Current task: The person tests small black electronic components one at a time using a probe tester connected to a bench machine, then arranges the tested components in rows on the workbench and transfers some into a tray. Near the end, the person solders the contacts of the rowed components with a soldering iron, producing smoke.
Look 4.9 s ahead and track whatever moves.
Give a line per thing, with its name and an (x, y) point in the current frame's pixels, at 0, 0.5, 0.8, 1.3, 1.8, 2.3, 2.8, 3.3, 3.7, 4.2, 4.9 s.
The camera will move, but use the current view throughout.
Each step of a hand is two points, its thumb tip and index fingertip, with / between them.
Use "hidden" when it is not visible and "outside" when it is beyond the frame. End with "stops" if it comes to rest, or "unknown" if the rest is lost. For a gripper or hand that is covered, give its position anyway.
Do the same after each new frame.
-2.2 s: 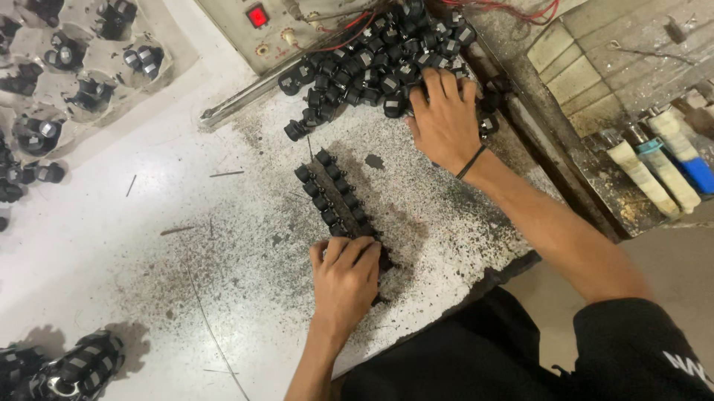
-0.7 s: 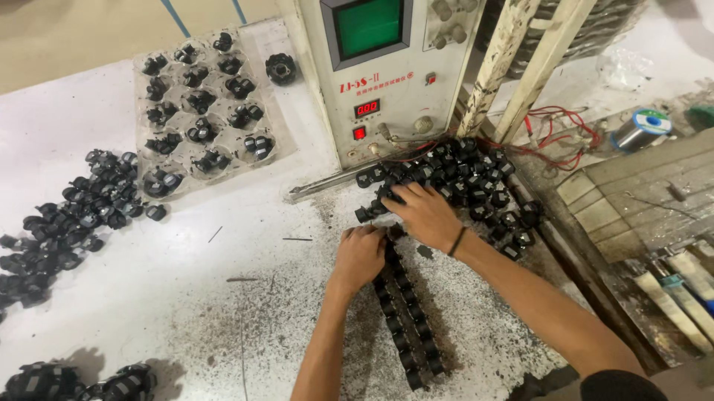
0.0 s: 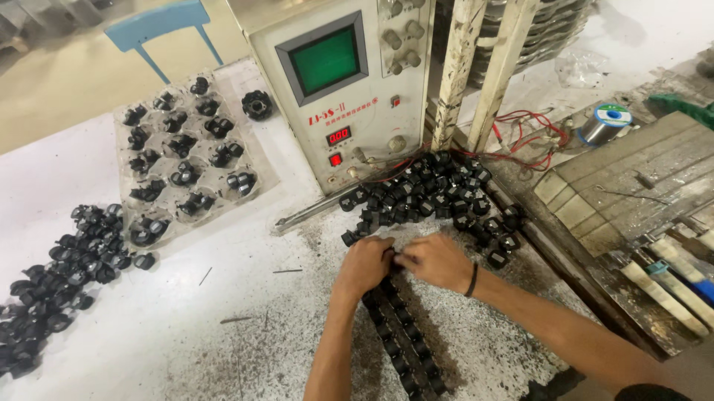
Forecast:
small black coil component: hidden (425, 278) (407, 273) hidden hidden hidden hidden hidden hidden hidden (396, 259)
small black coil component: hidden hidden hidden hidden hidden (441, 236) (441, 236) (433, 313) hidden hidden hidden
left hand: (391, 253)/(393, 243) (399, 265)/(402, 248) (401, 265)/(403, 246) (406, 282)/(400, 243) (409, 287)/(404, 251) (404, 281)/(403, 245) (409, 283)/(406, 247) (415, 298)/(405, 248) (426, 307)/(415, 235) (427, 307)/(414, 240) (431, 314)/(423, 298)
right hand: (405, 256)/(407, 247) (420, 288)/(424, 270) (412, 280)/(424, 279) (431, 254)/(415, 233) (434, 259)/(420, 243) (443, 282)/(437, 276) (425, 270)/(431, 271) (429, 301)/(436, 303) (461, 242)/(452, 234) (452, 316)/(447, 303) (475, 253)/(461, 236)

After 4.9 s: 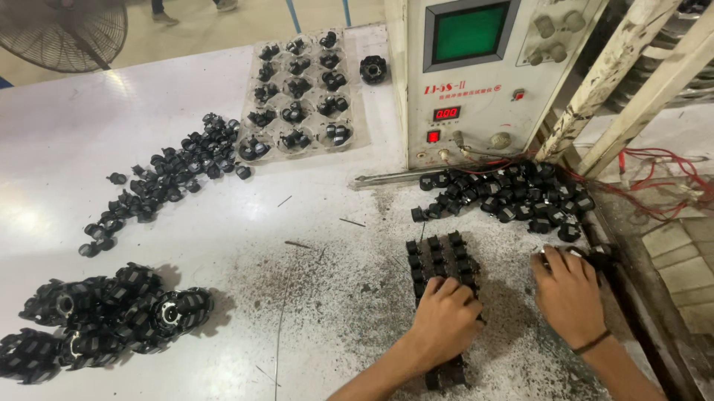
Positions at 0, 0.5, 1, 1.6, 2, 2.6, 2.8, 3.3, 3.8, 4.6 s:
small black coil component: (542, 261) (511, 313) (488, 332) hidden hidden (477, 312) (477, 312) (477, 312) (477, 312) hidden
small black coil component: hidden hidden hidden (547, 310) (494, 357) hidden hidden hidden (496, 360) (496, 360)
small black coil component: hidden hidden hidden hidden (550, 292) (560, 291) (539, 307) (492, 377) (498, 379) (498, 379)
small black coil component: hidden hidden hidden hidden hidden hidden hidden (577, 300) (571, 309) (481, 254)
left hand: (475, 320)/(473, 301) (470, 322)/(477, 315) (476, 319)/(476, 319) (479, 345)/(485, 333) (480, 337)/(483, 336) (484, 360)/(485, 351) (485, 370)/(490, 354) (481, 359)/(483, 354) (475, 354)/(475, 349) (445, 237)/(448, 229)
right hand: (546, 282)/(537, 260) (512, 317)/(511, 296) (501, 334)/(501, 325) (543, 323)/(543, 301) (520, 371)/(506, 342) (561, 304)/(559, 280) (547, 320)/(540, 295) (500, 399)/(498, 383) (567, 325)/(561, 302) (473, 264)/(478, 262)

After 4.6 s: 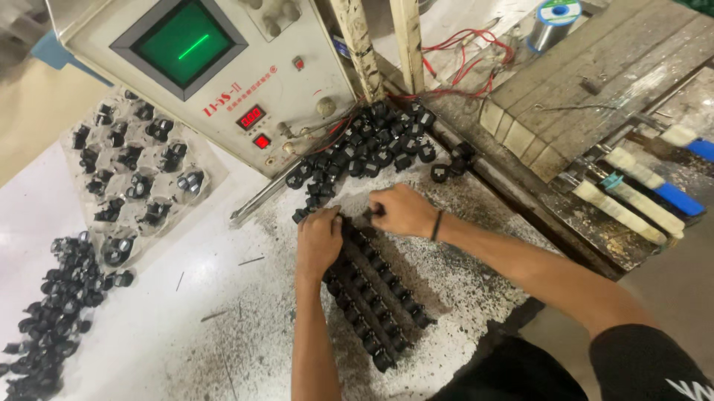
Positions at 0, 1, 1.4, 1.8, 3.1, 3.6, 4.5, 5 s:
small black coil component: hidden (390, 174) (405, 193) (402, 232) hidden hidden hidden hidden
small black coil component: (441, 173) (441, 173) (441, 173) (441, 173) (441, 173) (441, 173) (441, 176) (447, 226)
left hand: (338, 214)/(337, 205) (368, 207)/(370, 194) (368, 210)/(369, 192) (367, 209)/(373, 196) (386, 234)/(380, 200) (400, 249)/(379, 197) (402, 251)/(378, 191) (402, 261)/(381, 199)
right hand: (378, 219)/(382, 214) (397, 221)/(392, 210) (410, 202)/(406, 182) (399, 248)/(407, 230) (400, 213)/(414, 207) (428, 226)/(424, 216) (459, 188)/(452, 178) (447, 223)/(441, 213)

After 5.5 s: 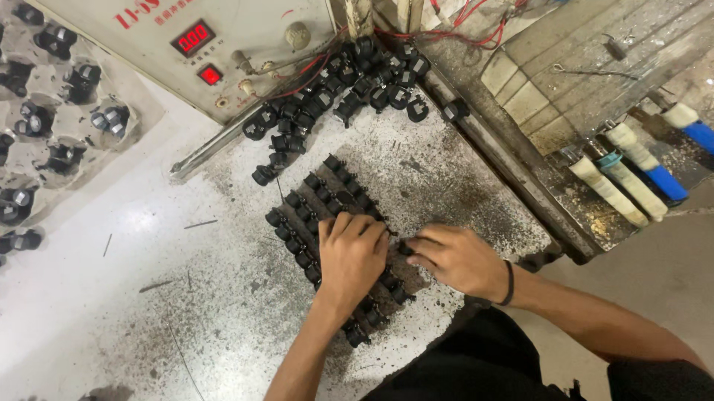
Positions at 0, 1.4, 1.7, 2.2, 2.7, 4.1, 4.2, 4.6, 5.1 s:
small black coil component: (417, 110) (412, 108) (439, 203) (422, 276) stops
small black coil component: hidden hidden hidden hidden hidden (375, 97) (376, 98) (384, 176) hidden
left hand: (384, 235)/(381, 230) (393, 254)/(395, 249) (406, 266)/(404, 261) (371, 204)/(368, 197) (336, 164)/(332, 151) (362, 158)/(360, 140) (364, 162)/(357, 135) (370, 169)/(359, 139) (378, 176)/(363, 132)
right hand: (417, 262)/(416, 250) (426, 121)/(411, 101) (461, 211)/(445, 199) (425, 287)/(432, 272) (410, 214)/(409, 213) (379, 124)/(383, 107) (381, 116)/(383, 94) (417, 187)/(392, 170) (417, 146)/(415, 145)

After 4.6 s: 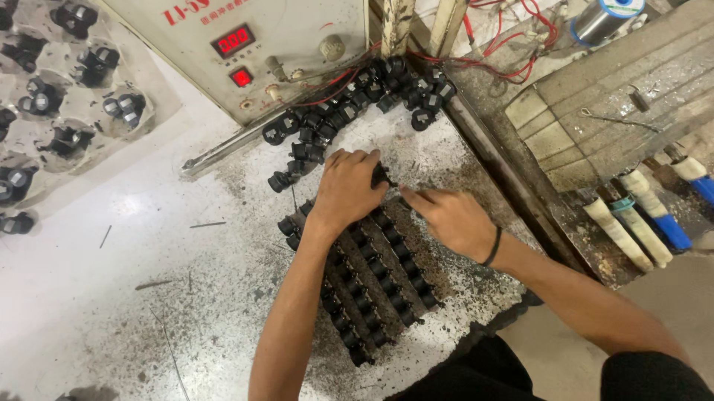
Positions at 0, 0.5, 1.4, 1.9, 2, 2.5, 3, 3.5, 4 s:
small black coil component: (399, 195) hidden hidden hidden hidden (382, 178) stops
small black coil component: hidden hidden (443, 91) (440, 92) (440, 114) (415, 228) hidden hidden hidden
small black coil component: hidden hidden hidden hidden hidden hidden (449, 218) (432, 245) hidden
left hand: (383, 185)/(375, 154) (391, 194)/(380, 148) (403, 217)/(382, 152) (410, 219)/(386, 150) (412, 222)/(388, 150) (401, 214)/(401, 212) (408, 229)/(408, 222) stops
right hand: (427, 207)/(405, 189) (432, 167)/(430, 166) (451, 222)/(429, 203) (439, 107)/(444, 85) (432, 123)/(443, 100) (415, 238)/(421, 228) (447, 236)/(449, 214) (429, 257)/(435, 238) (485, 200)/(485, 190)

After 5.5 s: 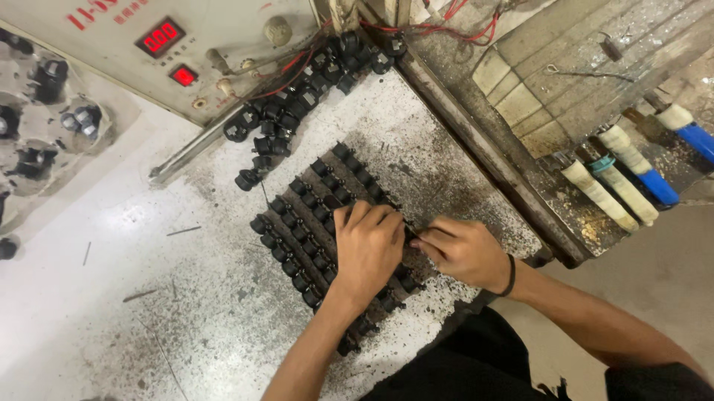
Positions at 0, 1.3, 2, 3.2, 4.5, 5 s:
long thin wire: (167, 363) (167, 363) (167, 363) (167, 363) (301, 395) outside
small black coil component: (395, 47) (389, 39) (414, 131) (429, 260) hidden hidden
left hand: (397, 225)/(398, 222) (406, 235)/(406, 229) (418, 254)/(417, 249) (322, 164)/(319, 144) outside outside
right hand: (421, 247)/(425, 240) (397, 59)/(387, 47) (441, 143)/(437, 138) (443, 275)/(449, 256) outside unknown

